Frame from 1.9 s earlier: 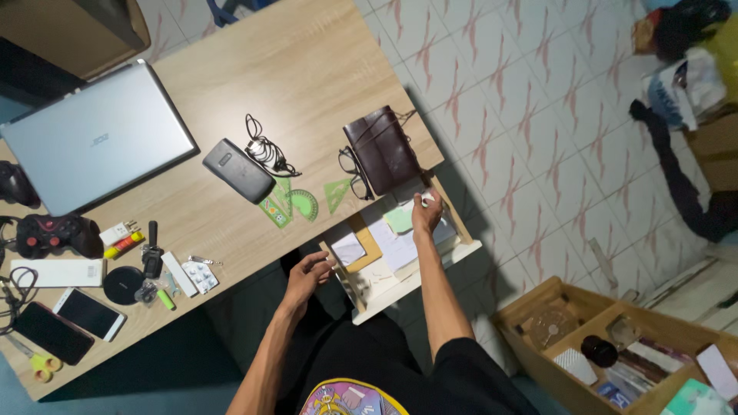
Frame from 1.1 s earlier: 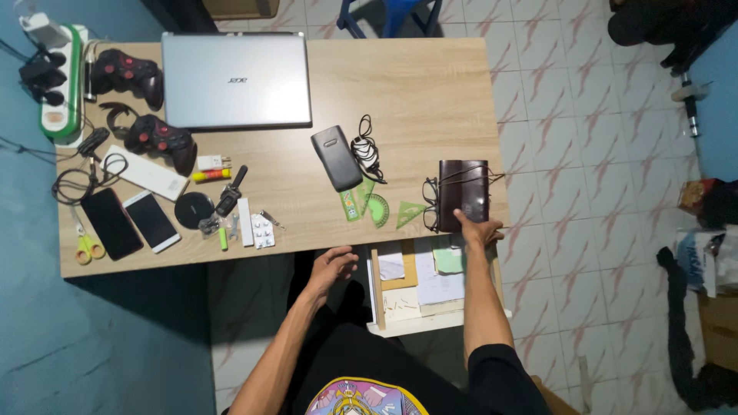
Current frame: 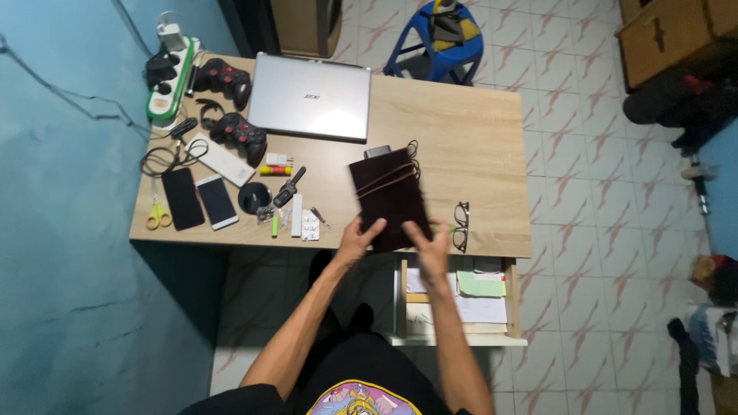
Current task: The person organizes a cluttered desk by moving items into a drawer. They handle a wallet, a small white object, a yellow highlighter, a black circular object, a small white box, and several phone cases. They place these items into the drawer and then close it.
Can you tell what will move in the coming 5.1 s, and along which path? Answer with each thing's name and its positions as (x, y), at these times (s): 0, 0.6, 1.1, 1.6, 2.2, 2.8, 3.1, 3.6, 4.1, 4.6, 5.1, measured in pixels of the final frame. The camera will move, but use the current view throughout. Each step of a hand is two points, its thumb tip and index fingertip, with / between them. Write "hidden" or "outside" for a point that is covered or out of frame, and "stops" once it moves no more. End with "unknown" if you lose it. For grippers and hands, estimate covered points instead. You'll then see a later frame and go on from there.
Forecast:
brown leather notebook with cord: (390, 199) (335, 179) (338, 161) (348, 161) (380, 186) (423, 147) (426, 153) (353, 170) (334, 184) (361, 147) (327, 126)
left hand: (382, 221)/(382, 211) (324, 185)/(326, 177) (323, 162)/(329, 160) (341, 150)/(337, 127) (336, 119)/(341, 110) (323, 152)/(327, 144) (332, 158)/(334, 151) (308, 120)/(335, 139) (314, 160)/(326, 146) (344, 162)/(349, 159) (309, 144)/(314, 139)
right hand: (407, 224)/(423, 217) (365, 218)/(362, 214) (348, 187)/(351, 179) (357, 184)/(363, 172) (401, 196)/(403, 190) (445, 174)/(432, 171) (441, 158)/(418, 154) (391, 158)/(382, 153) (368, 181)/(375, 143) (377, 149)/(372, 143) (383, 167)/(381, 167)

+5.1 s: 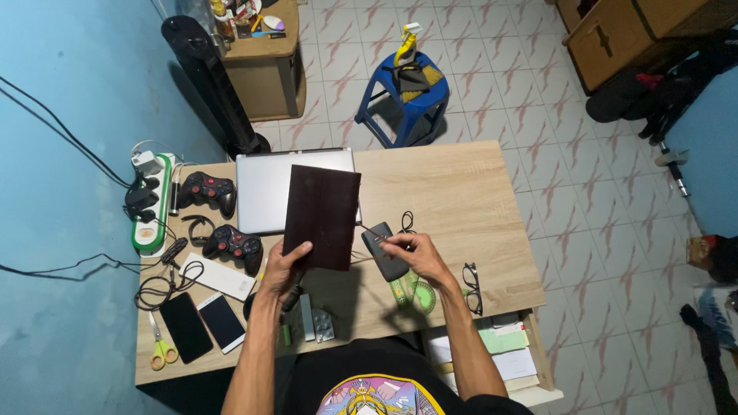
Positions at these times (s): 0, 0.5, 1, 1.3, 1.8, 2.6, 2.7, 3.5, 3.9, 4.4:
brown leather notebook with cord: (322, 217) (291, 201) (252, 198) (253, 211) (330, 255) (300, 218) (302, 220) (326, 241) (324, 232) (325, 220)
left hand: (309, 245)/(312, 235) (284, 232)/(288, 223) (252, 228)/(246, 217) (230, 226)/(228, 217) (312, 243)/(316, 237) (270, 226)/(273, 215) (273, 228)/(274, 217) (306, 242)/(310, 236) (296, 237)/(300, 228) (293, 231)/(296, 221)
right hand: (385, 250)/(383, 249) (418, 223)/(412, 229) (436, 236)/(434, 237) (440, 246)/(441, 249) (439, 190)/(440, 188) (337, 272)/(333, 266) (341, 276)/(337, 266) (342, 227)/(349, 216) (357, 234)/(362, 230) (332, 283)/(338, 281)

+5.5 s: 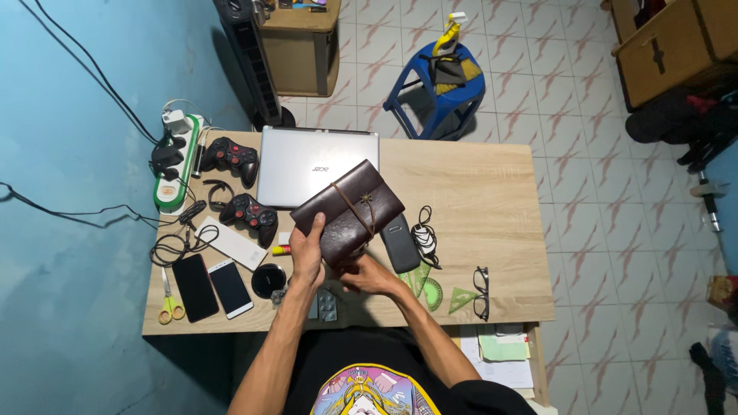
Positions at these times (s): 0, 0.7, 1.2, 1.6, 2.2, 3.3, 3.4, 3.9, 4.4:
brown leather notebook with cord: (347, 213) (351, 222) (351, 223) (353, 225) (346, 220) (374, 246) (365, 237) (344, 221) (360, 234)
left hand: (320, 216)/(320, 207) (329, 224)/(329, 217) (330, 227)/(330, 220) (333, 227)/(333, 221) (321, 223)/(320, 214) (343, 233)/(349, 232) (334, 226)/(340, 222) (318, 216)/(319, 212) (340, 227)/(342, 224)
right hand: (338, 277)/(336, 275) (365, 230)/(367, 222) (363, 225)/(365, 222) (364, 227)/(366, 219) (405, 224)/(400, 228) (377, 233)/(368, 227) (376, 248)/(372, 246) (403, 264)/(401, 254) (369, 239)/(365, 232)

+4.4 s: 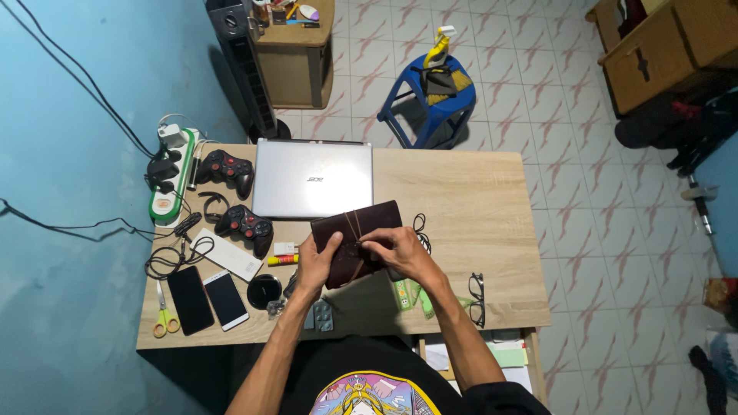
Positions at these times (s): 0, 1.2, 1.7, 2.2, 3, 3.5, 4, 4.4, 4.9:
brown leather notebook with cord: (359, 242) (355, 244) (356, 244) (355, 244) (359, 241) (356, 238) (359, 229) (360, 224) (374, 218)
left hand: (338, 236)/(340, 233) (349, 246)/(341, 236) (350, 245)/(342, 235) (352, 243)/(342, 236) (351, 240)/(341, 232) (346, 229)/(338, 228) (348, 223)/(341, 220) (343, 217)/(336, 217) (351, 228)/(346, 215)
right hand: (367, 247)/(363, 240) (356, 235)/(362, 234) (357, 236)/(362, 236) (359, 236)/(360, 228) (365, 239)/(359, 219) (386, 225)/(379, 215) (368, 236)/(377, 224) (406, 209)/(420, 193) (412, 226)/(407, 222)

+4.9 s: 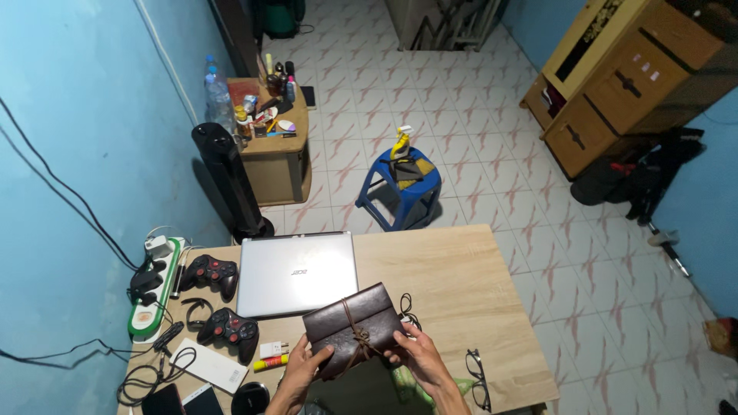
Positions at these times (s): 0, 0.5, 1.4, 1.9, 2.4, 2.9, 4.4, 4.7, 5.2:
brown leather notebook with cord: (355, 330) (397, 381) outside outside outside outside outside stops
left hand: (332, 346)/(326, 329) (374, 374)/(373, 360) outside outside outside outside outside outside outside
right hand: (396, 333)/(391, 328) (444, 409)/(437, 400) outside outside outside outside outside outside outside

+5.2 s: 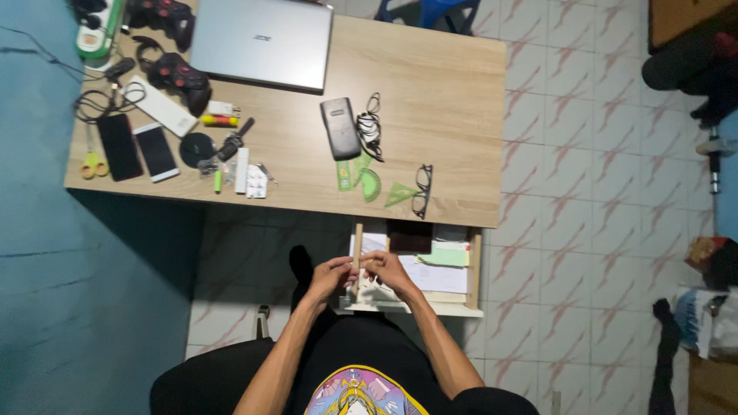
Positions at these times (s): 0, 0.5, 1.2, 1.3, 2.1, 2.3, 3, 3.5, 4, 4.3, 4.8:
slim white box: (242, 171) (242, 171) (242, 171) (254, 160) (256, 158) (258, 174) (347, 240) (392, 285) (374, 286) stops
left hand: (347, 265)/(351, 260) (313, 247)/(319, 242) (251, 181)/(244, 177) (253, 176)/(242, 170) (223, 164)/(239, 169) (226, 178)/(245, 181) (316, 236)/(325, 237) (346, 262)/(350, 255) (332, 263)/(335, 256) (330, 262)/(331, 255) (294, 238)/(296, 232)
right hand: (366, 264)/(362, 263) (344, 263)/(343, 263) (272, 212)/(277, 204) (272, 216)/(277, 208) (269, 178)/(274, 170) (267, 156)/(267, 150) (354, 241)/(351, 240) (394, 281)/(400, 279) (377, 276)/(378, 274) (378, 276)/(380, 276) (371, 247)/(374, 254)

